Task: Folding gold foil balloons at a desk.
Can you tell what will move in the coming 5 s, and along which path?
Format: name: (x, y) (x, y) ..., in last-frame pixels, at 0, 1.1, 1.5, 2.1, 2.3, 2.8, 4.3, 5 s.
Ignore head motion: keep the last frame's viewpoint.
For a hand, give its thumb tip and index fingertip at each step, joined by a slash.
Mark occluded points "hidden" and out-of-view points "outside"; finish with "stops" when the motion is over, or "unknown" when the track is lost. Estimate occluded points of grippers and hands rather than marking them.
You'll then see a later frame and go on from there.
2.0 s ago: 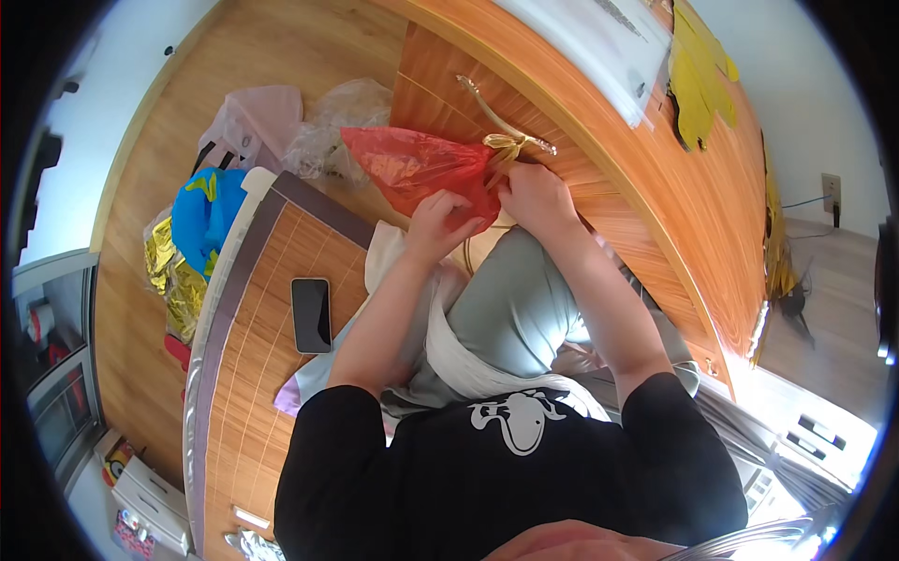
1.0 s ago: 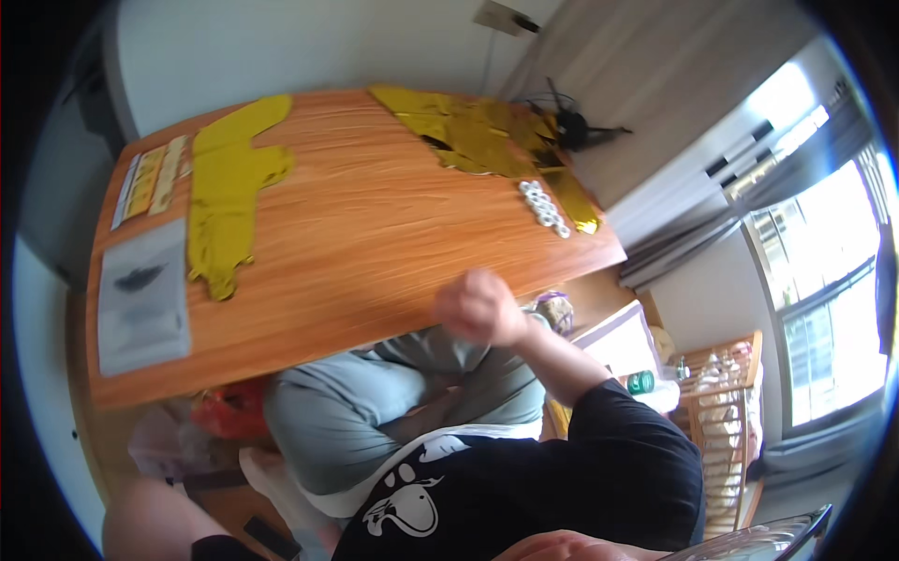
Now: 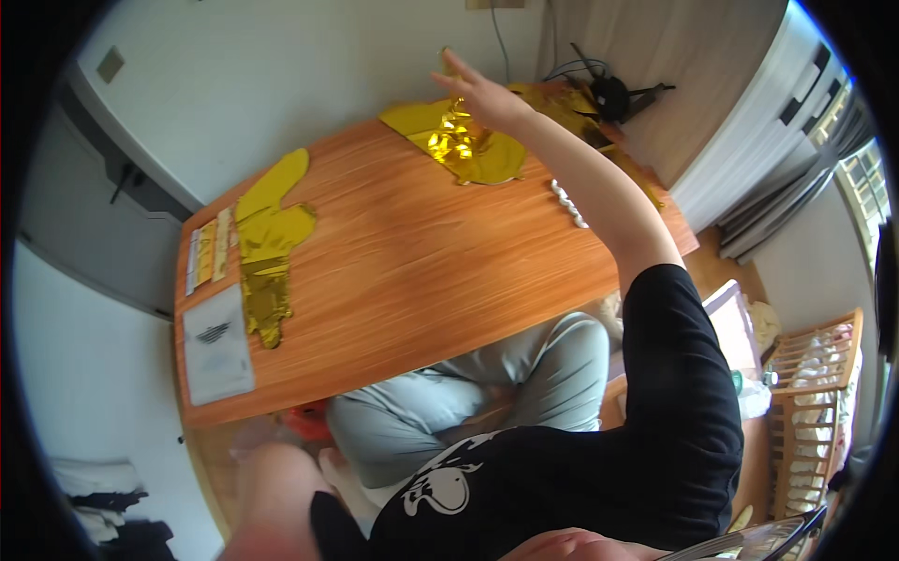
gold foil letter A balloon: (461, 137) (472, 132) (471, 133) (468, 136) (469, 135) (470, 136) (498, 76) outside
right hand: (484, 103)/(460, 85) (470, 147)/(452, 126) (501, 187)/(493, 174) (496, 176)/(494, 171) (495, 172)/(495, 168) (493, 166)/(497, 164) outside unknown

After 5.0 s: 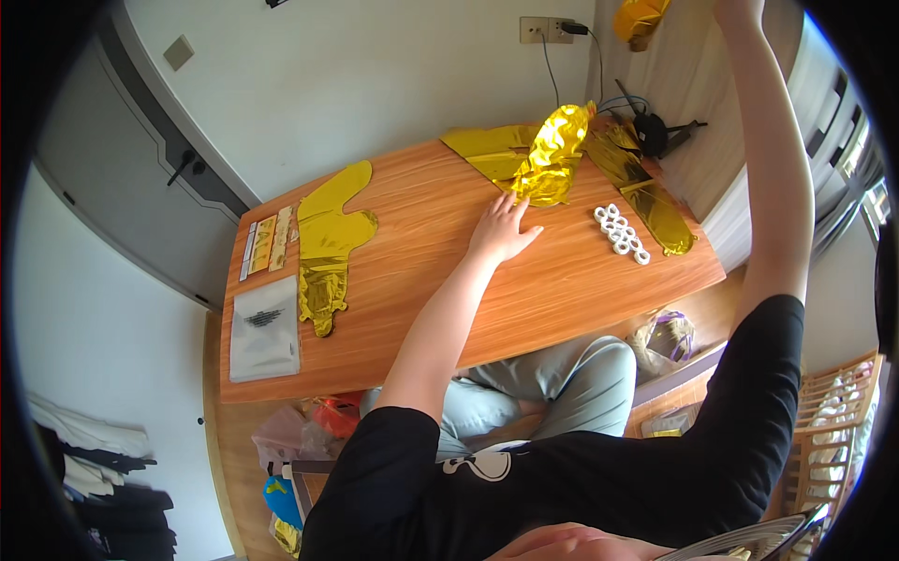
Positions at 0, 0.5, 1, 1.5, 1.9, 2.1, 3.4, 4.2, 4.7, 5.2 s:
gold foil letter A balloon: (641, 20) (617, 402) (507, 316) (444, 277) (443, 262) (431, 264) (418, 264) stops
gold foil letter F balloon: (329, 240) (329, 240) (329, 240) (329, 240) (329, 240) (329, 240) (327, 243) (436, 246) (454, 267) (455, 254)
left hand: (537, 228)/(522, 195) (564, 375)/(585, 329) (467, 346)/(464, 333) (405, 285)/(362, 249) (384, 293)/(361, 264) (347, 316)/(321, 296) (326, 338)/(309, 337) (372, 343)/(363, 329) (376, 358)/(362, 339) (354, 353)/(350, 342)

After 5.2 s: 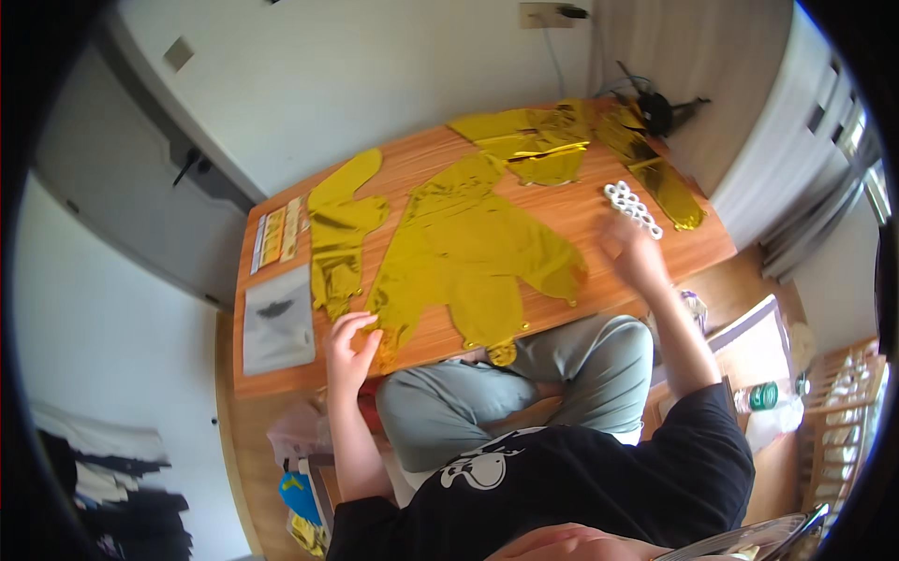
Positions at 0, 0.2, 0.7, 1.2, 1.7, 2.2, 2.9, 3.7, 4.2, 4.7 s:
gold foil letter L balloon: (646, 164) (646, 164) (648, 165) (650, 165) (653, 163) (652, 162) (650, 159) (742, 65) (682, 277) (594, 300)
left hand: (376, 331)/(372, 320) (425, 297)/(426, 285) (653, 223)/(652, 217) (675, 222)/(670, 216) (674, 206)/(669, 202) (672, 195)/(666, 190) (666, 201)/(663, 178) (675, 195)/(645, 161) (649, 181)/(690, 207) (554, 335)/(580, 325)
right hand: (601, 246)/(598, 230) (686, 214)/(686, 202) (674, 204)/(675, 203) (676, 198)/(675, 199) (689, 216)/(688, 203) (689, 199)/(689, 193) (685, 194)/(686, 193) (807, 60)/(802, 48) (674, 424)/(674, 413) (643, 247)/(595, 230)

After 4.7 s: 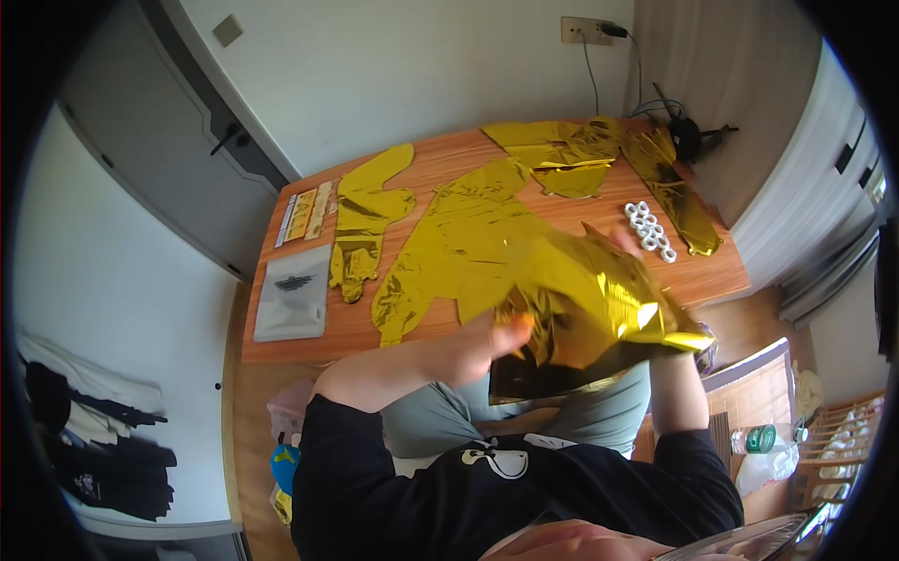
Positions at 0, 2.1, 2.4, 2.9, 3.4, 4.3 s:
gold foil letter L balloon: (583, 309) (486, 245) (480, 247) (474, 255) stops
left hand: (534, 334)/(565, 330) (458, 238)/(442, 197) (445, 252)/(424, 215) (437, 277)/(419, 222) (446, 270)/(437, 219) (437, 261)/(418, 223)
right hand: (636, 262)/(592, 243) (522, 245)/(522, 228) (523, 248)/(521, 229) (516, 258)/(513, 238) (517, 258)/(511, 237) unknown

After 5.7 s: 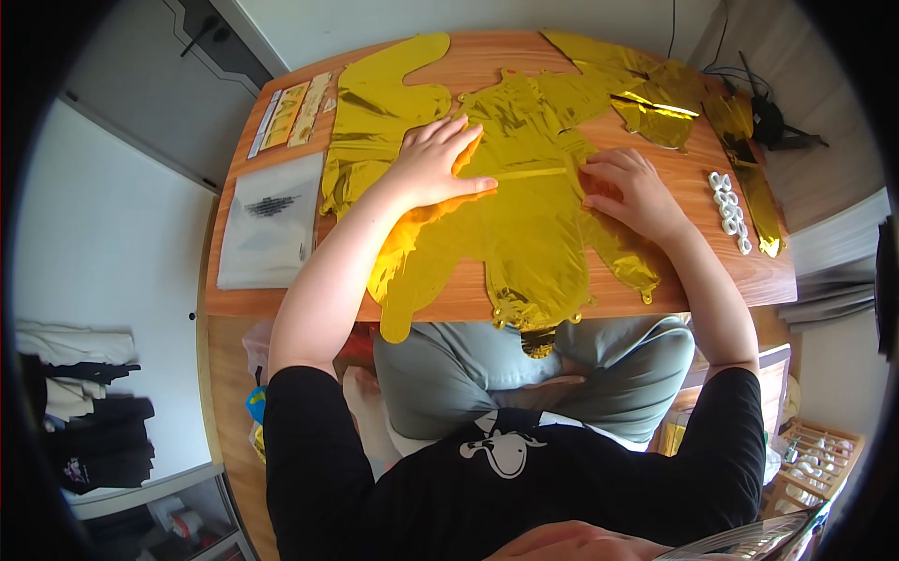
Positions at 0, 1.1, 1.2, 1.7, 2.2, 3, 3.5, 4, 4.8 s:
left hand: (493, 189)/(475, 125) (484, 167)/(473, 115) (483, 173)/(472, 117) (492, 192)/(470, 123) unknown

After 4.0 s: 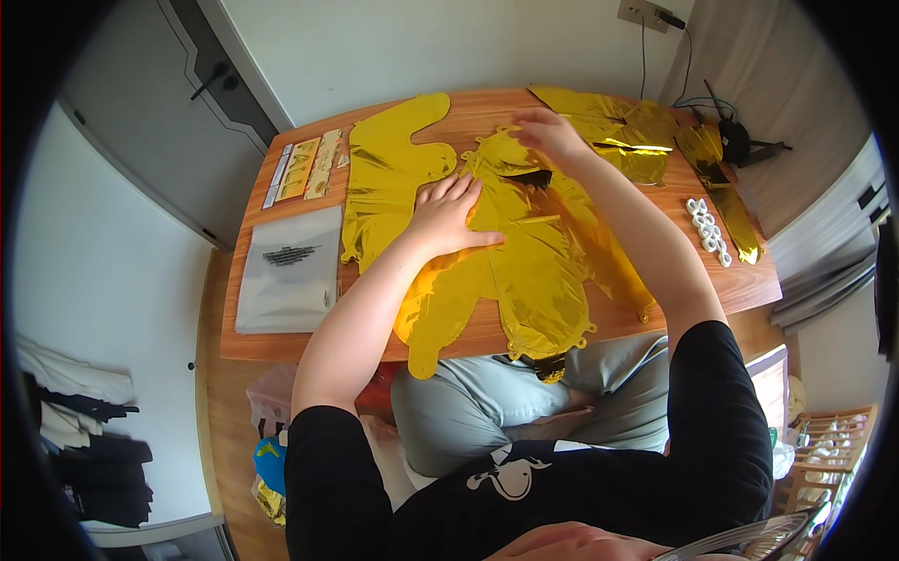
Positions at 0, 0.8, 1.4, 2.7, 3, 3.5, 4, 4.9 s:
right hand: (516, 123)/(510, 116) (518, 150)/(514, 143) (509, 151)/(507, 141) (617, 245)/(637, 221) (632, 265)/(644, 224) (538, 314)/(532, 244) (554, 199)/(551, 176) (532, 208)/(529, 179)

